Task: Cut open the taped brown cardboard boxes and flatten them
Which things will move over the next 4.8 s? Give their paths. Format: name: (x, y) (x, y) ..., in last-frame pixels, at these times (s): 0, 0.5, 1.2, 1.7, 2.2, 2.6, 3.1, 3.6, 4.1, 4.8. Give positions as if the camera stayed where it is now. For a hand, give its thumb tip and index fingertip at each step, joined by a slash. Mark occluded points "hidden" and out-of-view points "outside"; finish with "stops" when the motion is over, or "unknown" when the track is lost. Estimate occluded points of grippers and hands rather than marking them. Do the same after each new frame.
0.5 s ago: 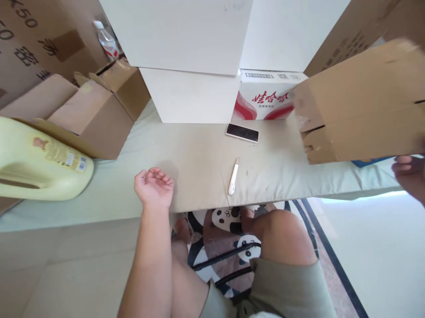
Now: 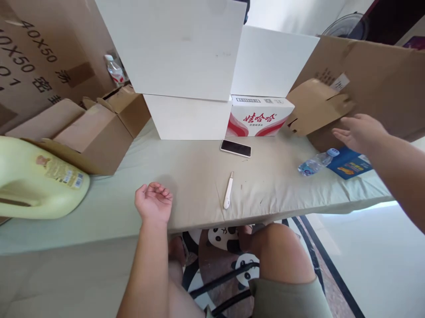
brown cardboard box: (83, 137) (83, 137) (94, 140) (197, 195) (203, 195) (180, 191) (185, 176) (202, 173) (173, 204) (173, 207)
left hand: (147, 183)/(153, 188) (136, 192)/(142, 195) (136, 196)/(136, 198) (101, 211)/(109, 204) (154, 190)/(155, 185) (130, 192)/(135, 184) (161, 182)/(172, 183) (181, 184)/(177, 179) unknown
right hand: (331, 123)/(341, 116) (189, 167)/(186, 163) (71, 166)/(62, 164) (208, 210)/(216, 211) unknown

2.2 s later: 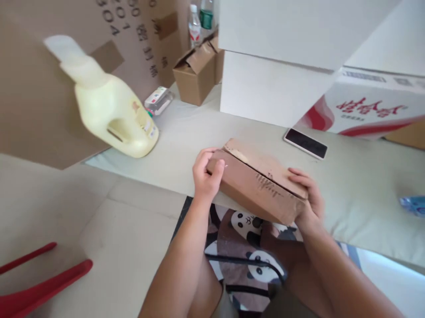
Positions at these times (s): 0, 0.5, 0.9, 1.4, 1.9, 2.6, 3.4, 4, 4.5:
brown cardboard box: (258, 181) (233, 168) (242, 154) (260, 157) (231, 178) (222, 180) (236, 190) (271, 176) (280, 178)
white utility knife: (281, 193) (281, 193) (281, 193) (281, 193) (281, 193) (284, 189) (287, 187) outside outside
left hand: (222, 159)/(221, 153) (194, 152)/(200, 147) (219, 152)/(228, 157) (238, 161)/(234, 155) unknown

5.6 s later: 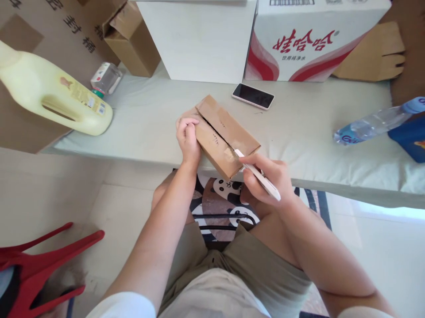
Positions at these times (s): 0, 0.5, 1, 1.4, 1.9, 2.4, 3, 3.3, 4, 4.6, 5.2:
brown cardboard box: (222, 137) (220, 138) (219, 141) (219, 143) (218, 139) (214, 131) (210, 129) (206, 127) (203, 128) stops
white utility knife: (258, 175) (276, 177) (306, 180) (261, 141) (257, 143) (245, 151) (264, 135) (248, 139) stops
left hand: (189, 121)/(196, 127) (189, 124)/(196, 126) (189, 124)/(195, 126) (187, 122)/(194, 124) (237, 170)/(206, 129) (205, 155)/(194, 139) (172, 147)/(176, 152) (182, 154)/(174, 151) (174, 148)/(179, 144) (174, 149)/(175, 143) (173, 150)/(175, 148)
right hand: (254, 169)/(244, 167) (261, 168)/(250, 171) (290, 171)/(279, 176) (258, 134)/(254, 130) (248, 146)/(247, 134) (237, 153)/(236, 142) (256, 143)/(262, 124) (245, 159)/(245, 139) (225, 154)/(224, 145) (223, 154)/(226, 137) (227, 152)/(229, 139)

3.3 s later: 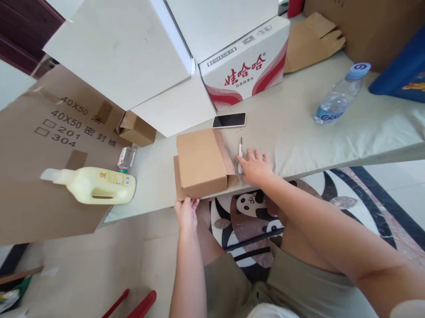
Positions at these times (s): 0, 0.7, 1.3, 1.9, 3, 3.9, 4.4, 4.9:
brown cardboard box: (203, 163) (199, 167) (198, 168) (198, 168) (217, 176) (206, 159) (325, 76) (308, 54)
left hand: (190, 193)/(185, 193) (182, 191)/(185, 186) (183, 192)/(182, 187) (182, 193)/(184, 190) (183, 177)/(187, 184) (164, 168)/(169, 163) (172, 169)/(176, 165) (169, 168)/(174, 165)
right hand: (244, 176)/(237, 158) (220, 181)/(218, 173) (219, 181)/(218, 165) (221, 179)/(221, 167) (227, 159)/(231, 170) (228, 151)/(237, 155) (318, 103)/(329, 105) (336, 42)/(352, 30)

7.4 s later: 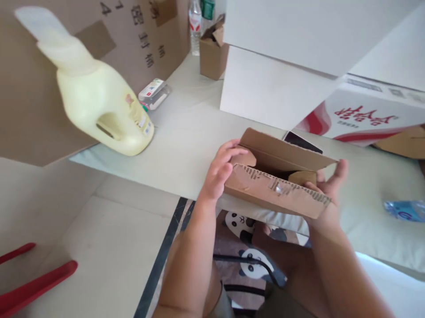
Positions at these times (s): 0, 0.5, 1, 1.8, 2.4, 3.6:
brown cardboard box: (279, 178) (256, 174) (264, 145) (249, 173) (284, 194) (299, 207)
white utility knife: (304, 195) (304, 195) (304, 195) (307, 190) outside (368, 222)
left hand: (233, 161)/(244, 153) (240, 157)/(245, 158) (240, 148)/(246, 161) (253, 158)/(245, 149) (280, 175)/(270, 166) (289, 185)/(280, 175)
right hand: (305, 182)/(328, 158) (318, 183)/(300, 169) (314, 205)/(297, 175) (307, 188)/(307, 179) (400, 212)/(406, 202) (365, 217)/(341, 206)

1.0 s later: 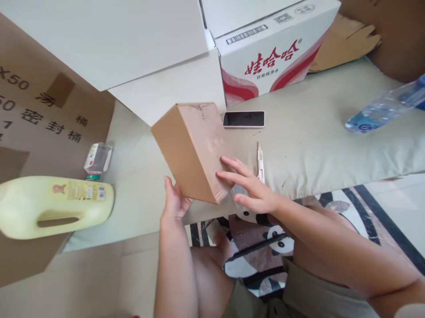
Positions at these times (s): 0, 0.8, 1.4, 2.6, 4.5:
brown cardboard box: (196, 152) (202, 181) (234, 186) (244, 195) (224, 174)
white utility knife: (260, 164) (260, 166) (308, 167) (264, 200) hidden
left hand: (172, 172)/(191, 175) (175, 180)/(171, 173) (198, 186)/(196, 176) (205, 192)/(205, 180) unknown
right hand: (232, 199)/(215, 174) (254, 167)/(256, 155) (283, 176)/(289, 159) (258, 196)/(244, 192) (236, 199)/(234, 188)

